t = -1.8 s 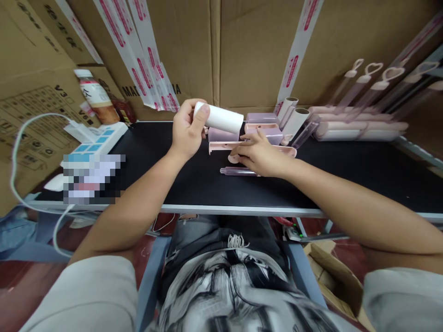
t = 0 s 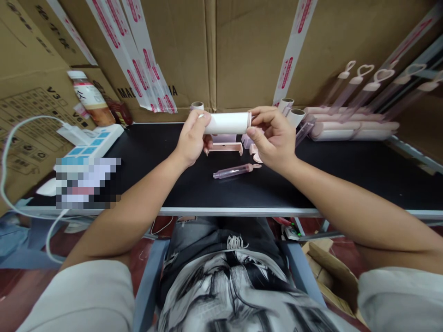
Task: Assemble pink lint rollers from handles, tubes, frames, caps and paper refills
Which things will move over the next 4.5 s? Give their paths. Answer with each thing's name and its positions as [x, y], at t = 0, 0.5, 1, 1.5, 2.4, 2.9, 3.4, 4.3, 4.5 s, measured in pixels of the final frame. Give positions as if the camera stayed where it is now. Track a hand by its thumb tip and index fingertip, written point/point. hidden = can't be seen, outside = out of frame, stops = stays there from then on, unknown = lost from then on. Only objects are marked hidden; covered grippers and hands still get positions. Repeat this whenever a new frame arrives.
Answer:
white paper roll: [226, 124] [225, 123] [222, 117] [231, 119] [261, 115] [265, 115] [252, 128] [241, 136] [241, 136]
round pink end cap: [249, 122] [248, 121] [243, 114] [257, 114] [284, 106] [292, 104] [274, 110] [259, 119] [258, 120]
pink roller frame: [225, 148] [225, 148] [225, 148] [225, 148] [227, 146] [224, 150] [225, 142] [225, 118] [225, 119]
left hand: [210, 109]/[209, 120] [211, 112]/[209, 121] [201, 107]/[205, 117] [217, 120]/[213, 119] [218, 148]/[218, 142] [234, 150]/[212, 159] unknown
right hand: [248, 130]/[246, 126] [246, 131]/[244, 127] [239, 143]/[238, 110] [254, 131]/[248, 98] [281, 105]/[253, 109] [296, 99]/[249, 102] [274, 100]/[231, 128] [259, 108]/[219, 132] [259, 109]/[219, 134]

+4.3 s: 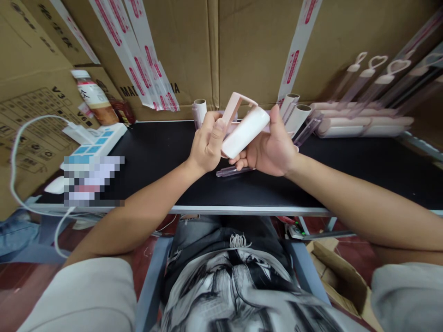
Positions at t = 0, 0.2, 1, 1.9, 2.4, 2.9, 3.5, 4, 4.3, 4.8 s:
white paper roll: [245, 133] [245, 133] [236, 154] [232, 154] [231, 147] [232, 148] [224, 140] [197, 130] [202, 134] [211, 139]
pink roller frame: [229, 114] [229, 115] [238, 137] [235, 132] [235, 127] [221, 145] [225, 116] [208, 129] [212, 137] [219, 145]
purple handle with heart loop: [234, 171] [234, 171] [234, 171] [234, 171] [234, 171] [234, 171] [234, 171] [220, 166] [231, 148] [231, 154]
left hand: [221, 121]/[228, 124] [224, 123]/[229, 123] [245, 152]/[250, 133] [247, 141]/[242, 132] [234, 126]/[245, 116] [223, 117]/[238, 121] [239, 132]/[233, 123] [191, 91]/[210, 117] [216, 109]/[214, 124] [231, 125]/[223, 127]
right hand: [264, 104]/[222, 130] [264, 105]/[222, 131] [249, 119]/[222, 146] [249, 121]/[213, 145] [244, 125]/[214, 137] [250, 120]/[213, 142] [240, 127]/[219, 137] [224, 169]/[216, 164] [233, 158]/[221, 144] [228, 159]/[217, 149]

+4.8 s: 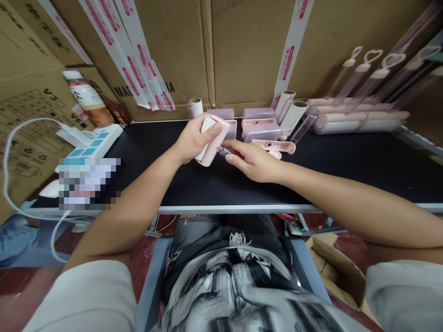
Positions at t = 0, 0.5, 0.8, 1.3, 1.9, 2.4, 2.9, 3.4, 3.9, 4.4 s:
white paper roll: [207, 138] [209, 138] [209, 139] [210, 139] [213, 141] [196, 173] [203, 156] [221, 122] [222, 123] [229, 116]
pink roller frame: [215, 145] [216, 146] [217, 146] [217, 147] [220, 149] [210, 174] [214, 159] [230, 131] [230, 131] [238, 124]
purple handle with heart loop: [226, 153] [225, 152] [226, 153] [225, 153] [228, 154] [222, 177] [224, 165] [238, 140] [238, 142] [249, 151]
translucent purple cover: [230, 130] [230, 130] [230, 130] [230, 130] [230, 130] [230, 130] [222, 122] [216, 107] [222, 114] [231, 113]
left hand: [226, 124]/[219, 126] [231, 131]/[220, 126] [232, 132]/[220, 126] [235, 133]/[220, 128] [233, 130]/[222, 133] [213, 140]/[217, 121] [214, 133]/[212, 119] [206, 117]/[204, 108] [215, 128]/[212, 115] [227, 136]/[224, 118]
right hand: [225, 158]/[213, 148] [226, 157]/[215, 148] [226, 157]/[214, 148] [225, 156]/[215, 150] [224, 157]/[223, 161] [220, 181]/[215, 182] [221, 167]/[216, 167] [232, 141]/[230, 143] [232, 142]/[230, 144] [234, 135]/[236, 139]

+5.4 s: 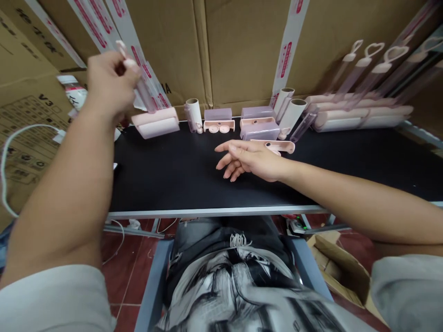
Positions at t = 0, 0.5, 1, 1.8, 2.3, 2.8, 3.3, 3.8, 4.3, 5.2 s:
white paper roll: [159, 128] [139, 122] stops
pink roller frame: [154, 116] [138, 113] stops
purple handle with heart loop: [143, 90] [125, 97] [129, 102] [127, 98] stops
translucent purple cover: [159, 130] [140, 122] stops
translucent purple handle tube: [189, 118] [189, 118] [189, 118] [189, 118] [191, 120] [214, 128] [240, 139] [266, 119] [266, 115] [268, 130]
pink heart loop plug: [199, 128] [199, 128] [199, 128] [199, 128] [199, 128] [199, 128] [199, 127] [211, 121] [230, 125] [234, 133]
left hand: [138, 69]/[135, 76] [125, 70]/[110, 83] [126, 80]/[108, 75] [192, 105]/[178, 98] [192, 110]/[184, 111] [219, 114]/[204, 117] [202, 122]/[205, 120] [207, 124]/[202, 124] [241, 134]/[227, 128] [245, 143]/[236, 145]
right hand: [221, 147]/[216, 153] [216, 156]/[214, 158] [216, 162]/[213, 162] [220, 179]/[216, 176] [221, 179]/[216, 175] [225, 151]/[229, 144] [226, 149]/[234, 145] [245, 121]/[250, 118] [249, 117]/[252, 112] [252, 121]/[242, 129]

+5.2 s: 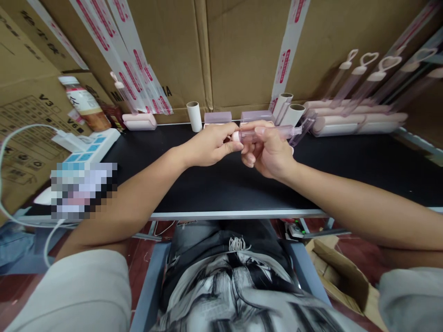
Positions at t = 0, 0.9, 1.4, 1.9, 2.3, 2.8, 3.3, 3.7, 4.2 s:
translucent purple handle tube: [269, 135] [275, 133] [250, 124] [226, 167] [230, 173] stops
pink heart loop plug: [235, 136] [238, 141] [248, 159] [250, 168] [252, 175] stops
round pink end cap: [213, 132] [213, 132] [213, 132] [214, 132] [223, 129] [253, 121] [251, 123] [248, 124] [245, 125]
white paper roll: [195, 116] [195, 116] [195, 116] [195, 116] [195, 116] [195, 116] [195, 116] [185, 113] [233, 133]
left hand: [244, 146]/[235, 148] [249, 152]/[245, 150] [231, 169]/[228, 161] [212, 140]/[214, 135] [225, 131]/[220, 135] [245, 133]/[229, 134] [194, 126]/[191, 99] [188, 110]/[178, 101] [237, 144]/[238, 116]
right hand: [252, 125]/[242, 132] [248, 128]/[244, 136] [233, 138]/[247, 146] [229, 173]/[226, 167] [228, 150]/[232, 134] [244, 125]/[242, 115] [242, 125]/[241, 114] [241, 129]/[236, 114] [240, 130]/[235, 116]

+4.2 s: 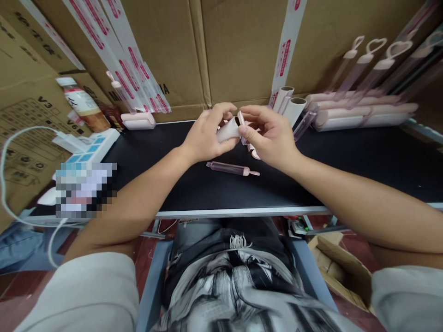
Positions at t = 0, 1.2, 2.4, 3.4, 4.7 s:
round pink end cap: [242, 121] [235, 119] [242, 112] [255, 99] hidden
white paper roll: [228, 130] [224, 128] [230, 135] [242, 125] [248, 115]
round pink end cap: hidden hidden hidden [220, 141] [230, 132]
left hand: [235, 141]/[236, 112] [237, 136]/[233, 111] [236, 125]/[236, 106] [226, 146]/[223, 145] [231, 127]/[229, 112]
right hand: [236, 127]/[232, 112] [230, 136]/[231, 121] [229, 146]/[234, 109] [239, 129]/[251, 100] [251, 111]/[259, 104]

